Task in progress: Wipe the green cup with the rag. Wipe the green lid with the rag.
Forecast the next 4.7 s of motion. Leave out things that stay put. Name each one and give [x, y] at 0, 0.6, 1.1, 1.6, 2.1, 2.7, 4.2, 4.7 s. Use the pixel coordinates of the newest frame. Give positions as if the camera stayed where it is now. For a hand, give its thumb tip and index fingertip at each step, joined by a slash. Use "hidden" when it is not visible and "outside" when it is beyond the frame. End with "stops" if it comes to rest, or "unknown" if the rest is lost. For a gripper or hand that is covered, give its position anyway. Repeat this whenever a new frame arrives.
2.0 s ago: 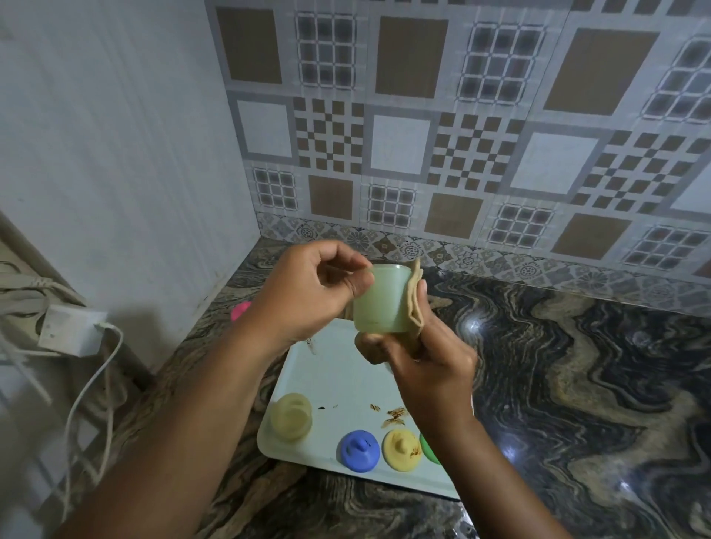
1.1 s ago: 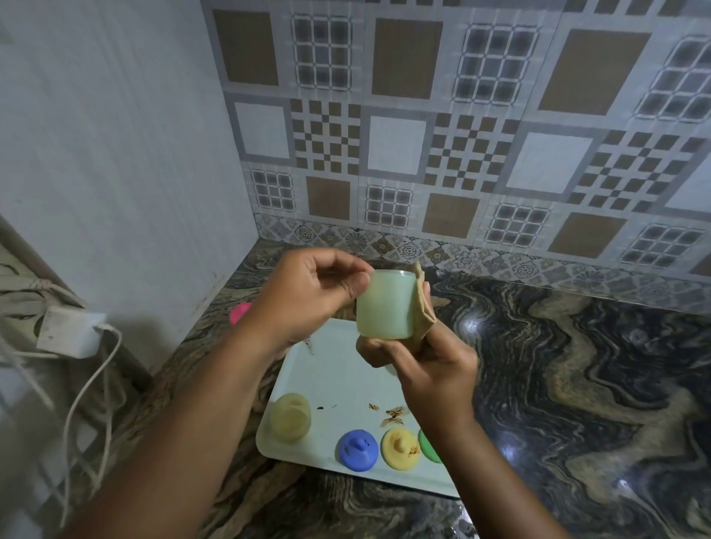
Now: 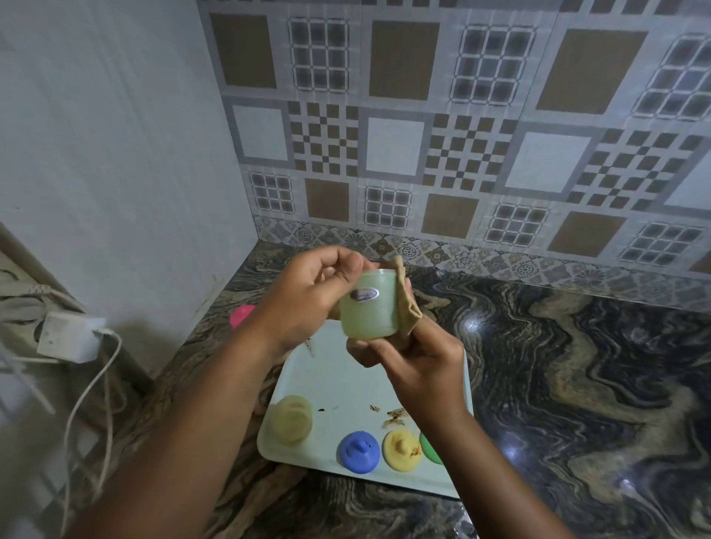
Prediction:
pale green plastic cup: [371, 304] [376, 318] [367, 318] [332, 324] [323, 328] [327, 294] stops
green lid: [428, 449] [428, 449] [428, 449] [428, 449] [428, 449] [428, 449] [428, 449] [472, 449]
tan rag: [407, 302] [405, 309] [388, 304] [352, 336] [353, 350] [347, 307] [457, 425] [479, 456]
left hand: [367, 257]/[376, 274] [378, 290]/[381, 285] [361, 291]/[366, 290] [324, 304]/[328, 300] [314, 319]/[314, 314] [323, 300]/[325, 297] [427, 410]/[430, 398] [443, 435]/[447, 427]
right hand: [365, 335]/[383, 317] [367, 337]/[405, 293] [388, 324]/[396, 294] [356, 356]/[355, 326] [359, 338]/[351, 330] [357, 282]/[360, 308] [461, 384]/[456, 428] [482, 419]/[481, 445]

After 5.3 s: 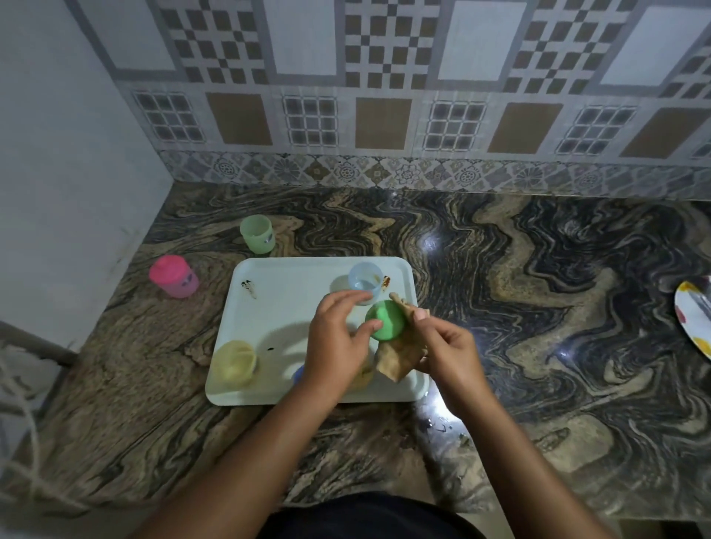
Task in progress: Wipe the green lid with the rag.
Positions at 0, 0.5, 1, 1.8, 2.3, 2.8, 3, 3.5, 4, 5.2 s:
green lid: [386, 320] [337, 295] [309, 280] [302, 280] [306, 286] [309, 294] [305, 284] [304, 287] [286, 277] [281, 271]
tan rag: [400, 347] [356, 321] [332, 298] [319, 297] [320, 313] [325, 319] [326, 303] [321, 312] [313, 287] [309, 283]
left hand: [377, 322]/[372, 295] [331, 299]/[336, 290] [310, 289]/[299, 263] [292, 290]/[285, 268] [299, 298]/[293, 266] [291, 299]/[297, 271] [299, 297]/[281, 262] [290, 294]/[286, 267] [282, 291]/[278, 262] [278, 277]/[271, 254]
right hand: [418, 313]/[400, 312] [368, 286]/[348, 299] [333, 295]/[315, 281] [331, 281]/[312, 273] [329, 272]/[313, 271] [333, 275]/[317, 265] [332, 271]/[312, 268] [333, 267]/[310, 282] [316, 290]/[309, 274] [317, 273]/[307, 259]

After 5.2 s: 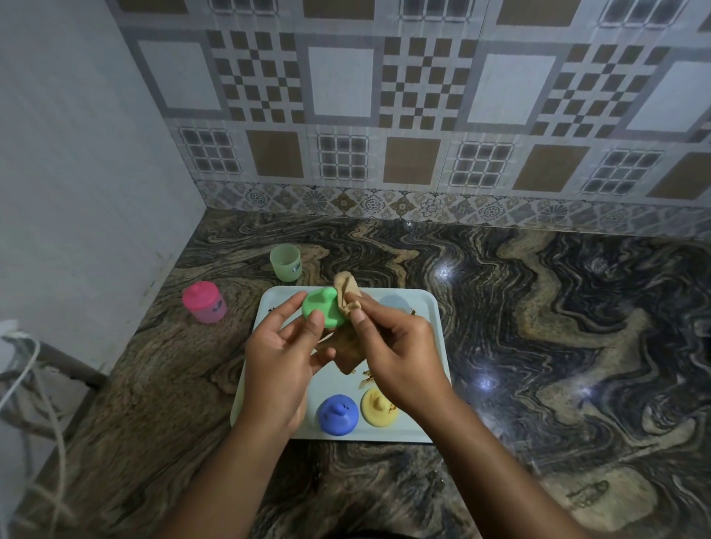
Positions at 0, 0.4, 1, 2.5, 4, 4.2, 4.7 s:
green lid: [323, 308] [336, 309] [342, 320] [319, 312] [265, 244] [278, 243] [285, 242]
tan rag: [348, 320] [355, 330] [352, 294] [345, 328] [305, 238] [308, 237] [312, 236]
left hand: [319, 313]/[311, 290] [337, 319]/[318, 285] [333, 326]/[327, 296] [314, 318]/[309, 293] [269, 246]/[265, 243] [281, 248]/[277, 244] [286, 250]/[286, 242]
right hand: [357, 311]/[346, 296] [365, 301]/[355, 288] [363, 298]/[349, 290] [356, 306]/[341, 295] [310, 246]/[309, 235] [312, 242]/[311, 233] [317, 238]/[317, 230]

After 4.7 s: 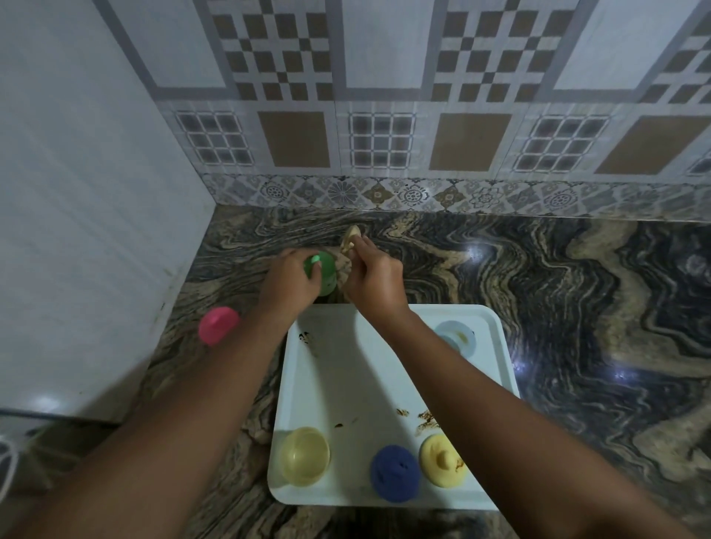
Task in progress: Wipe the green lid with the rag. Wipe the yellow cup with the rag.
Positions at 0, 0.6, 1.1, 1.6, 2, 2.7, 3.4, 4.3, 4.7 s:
green lid: [321, 268] [320, 280] [314, 389] stops
pale yellow plastic cup: [303, 456] [303, 456] [303, 456] [309, 453] [325, 451] [381, 405] [409, 422] [405, 412] [411, 409]
tan rag: [349, 249] [351, 281] [351, 427] [341, 458] [366, 436] [437, 408] [454, 401] [438, 387] [446, 382]
left hand: [317, 265]/[316, 253] [317, 258]/[303, 238] [327, 496]/[312, 447] [304, 490]/[309, 483] [300, 436]/[310, 431] [337, 406]/[347, 376] [413, 392]/[419, 386] [412, 395]/[416, 403] [430, 396]/[433, 400]
right hand: [356, 252]/[355, 239] [365, 268]/[361, 253] [357, 411]/[350, 382] [350, 455]/[346, 425] [387, 413]/[359, 401] [373, 481]/[426, 367] [382, 477]/[446, 365] [385, 456]/[444, 360] [395, 444]/[462, 352]

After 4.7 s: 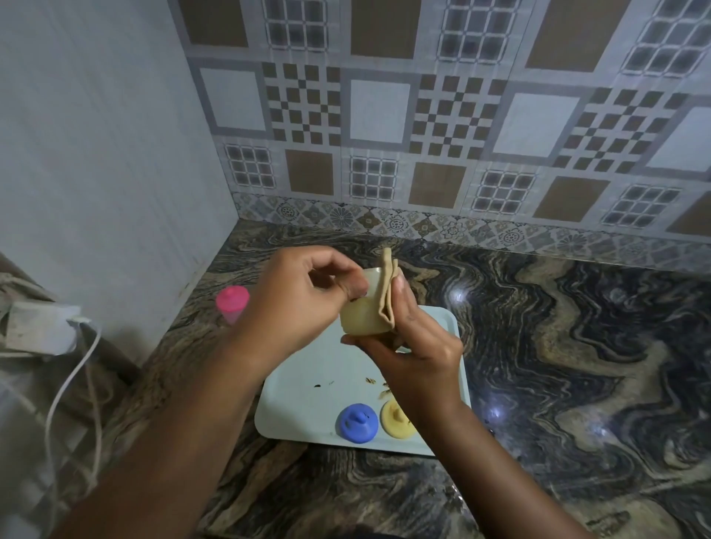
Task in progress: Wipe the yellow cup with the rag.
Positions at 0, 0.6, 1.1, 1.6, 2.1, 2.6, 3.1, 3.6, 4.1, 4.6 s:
pale yellow plastic cup: [363, 304] [374, 301] [376, 301] [372, 300] [378, 290] [379, 291] [378, 295] [373, 295] [362, 285] [332, 295]
tan rag: [387, 292] [406, 301] [409, 300] [403, 296] [412, 292] [417, 291] [409, 296] [396, 291] [383, 299] [383, 309]
left hand: [370, 279]/[371, 275] [370, 276]/[368, 264] [377, 275]/[373, 265] [372, 266]/[373, 258] [366, 263]/[369, 255] [375, 256]/[376, 248] [377, 268]/[377, 255] [370, 267]/[376, 263] [352, 263]/[357, 259] [329, 294]/[328, 289]
right hand: [352, 327]/[398, 278] [361, 328]/[383, 302] [358, 332]/[389, 297] [360, 326]/[405, 279] [365, 322]/[407, 281] [366, 323]/[403, 277] [361, 326]/[399, 285] [356, 325]/[399, 276] [382, 319]/[389, 295] [386, 311]/[380, 321]

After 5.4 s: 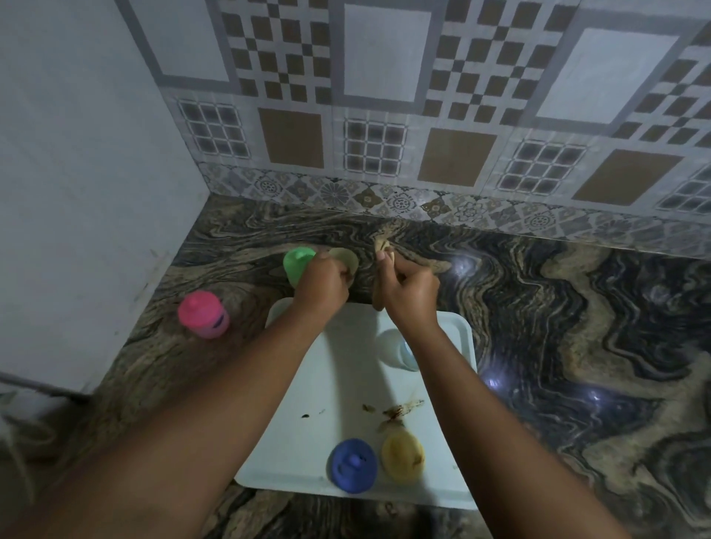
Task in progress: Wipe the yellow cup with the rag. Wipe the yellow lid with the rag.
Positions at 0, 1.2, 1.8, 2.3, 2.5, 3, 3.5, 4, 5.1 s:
pale yellow plastic cup: [344, 264] [347, 287] stops
yellow lid: [402, 456] [402, 456] [417, 450] [416, 421] [406, 411] [372, 394] [382, 395] [383, 411] [370, 391]
tan rag: [380, 271] [437, 464] [444, 467] [444, 475] [435, 470] [400, 427] [422, 455] [414, 439] [403, 449]
left hand: [339, 279]/[342, 288] [399, 454]/[392, 432] [416, 461]/[406, 450] [403, 430]/[406, 416] [394, 427]/[389, 405] [371, 416]/[388, 393] [362, 407]/[357, 365] [370, 430]/[364, 382] [378, 431]/[352, 373]
right hand: [385, 252]/[383, 284] [443, 436]/[434, 461] [450, 455]/[445, 452] [465, 429]/[433, 450] [452, 422]/[427, 427] [403, 452]/[406, 410] [443, 424]/[417, 437] [418, 428]/[409, 399] [402, 441]/[389, 404]

